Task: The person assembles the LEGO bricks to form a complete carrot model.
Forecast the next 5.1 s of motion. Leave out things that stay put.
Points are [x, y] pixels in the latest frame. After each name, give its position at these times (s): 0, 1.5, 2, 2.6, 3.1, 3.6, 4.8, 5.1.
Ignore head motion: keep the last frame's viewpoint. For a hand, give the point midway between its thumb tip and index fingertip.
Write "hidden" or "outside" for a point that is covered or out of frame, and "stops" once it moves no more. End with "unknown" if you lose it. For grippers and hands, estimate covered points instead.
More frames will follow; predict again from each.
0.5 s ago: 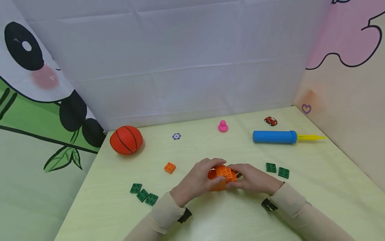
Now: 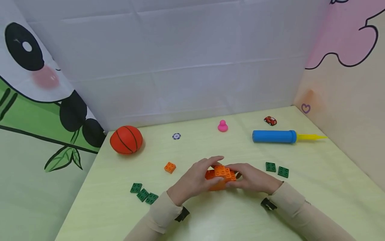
small orange LEGO brick: [170, 167] [201, 169] [210, 173] [210, 172] [210, 172] hidden hidden hidden
small green LEGO brick: [152, 199] [152, 199] [152, 199] [152, 199] [152, 199] [152, 199] [202, 172] [204, 171]
left hand: [218, 168] [197, 166] [209, 171] [209, 172] [207, 172] [158, 188] [202, 170] [204, 170]

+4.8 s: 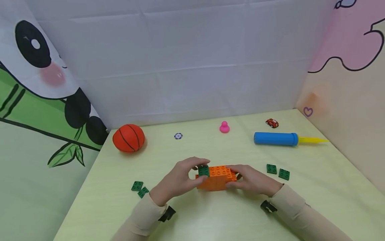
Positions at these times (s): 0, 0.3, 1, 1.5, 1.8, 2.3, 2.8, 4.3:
small green LEGO brick: [143, 192] [143, 192] [143, 192] [143, 192] [143, 195] [153, 190] [204, 164] [215, 171]
left hand: [203, 170] [205, 170] [197, 169] [143, 194] [141, 195] [152, 186] [200, 161] [205, 170]

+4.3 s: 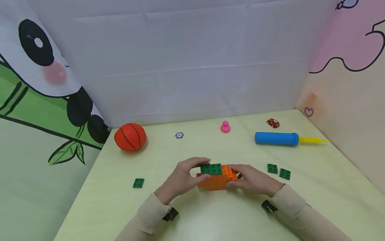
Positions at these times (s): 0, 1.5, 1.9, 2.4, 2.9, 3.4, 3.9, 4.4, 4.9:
small green LEGO brick: [285, 174] [226, 166] [226, 166] [227, 167] [227, 166] [226, 167] stops
small green LEGO brick: [273, 169] [273, 169] [273, 169] [273, 169] [265, 165] [236, 164] [233, 165] stops
left hand: [206, 169] [206, 169] [206, 168] [207, 168] [207, 168] [207, 169] [207, 169] [208, 169] [185, 166]
right hand: [219, 175] [216, 164] [216, 164] [248, 163] [255, 162] [228, 163] [223, 165] stops

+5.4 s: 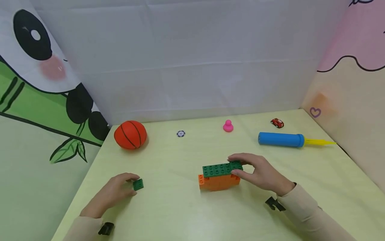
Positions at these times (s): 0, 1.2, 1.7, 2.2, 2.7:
orange LEGO carrot body: [219, 183] [220, 184] [219, 184] [219, 183] [218, 175]
small green LEGO brick: [138, 184] [202, 171] [202, 171] [202, 171] [201, 155]
small green LEGO brick: [236, 166] [237, 169] [237, 171] [236, 169] [230, 154]
left hand: [134, 186] [203, 170] [203, 169] [198, 172] [197, 171]

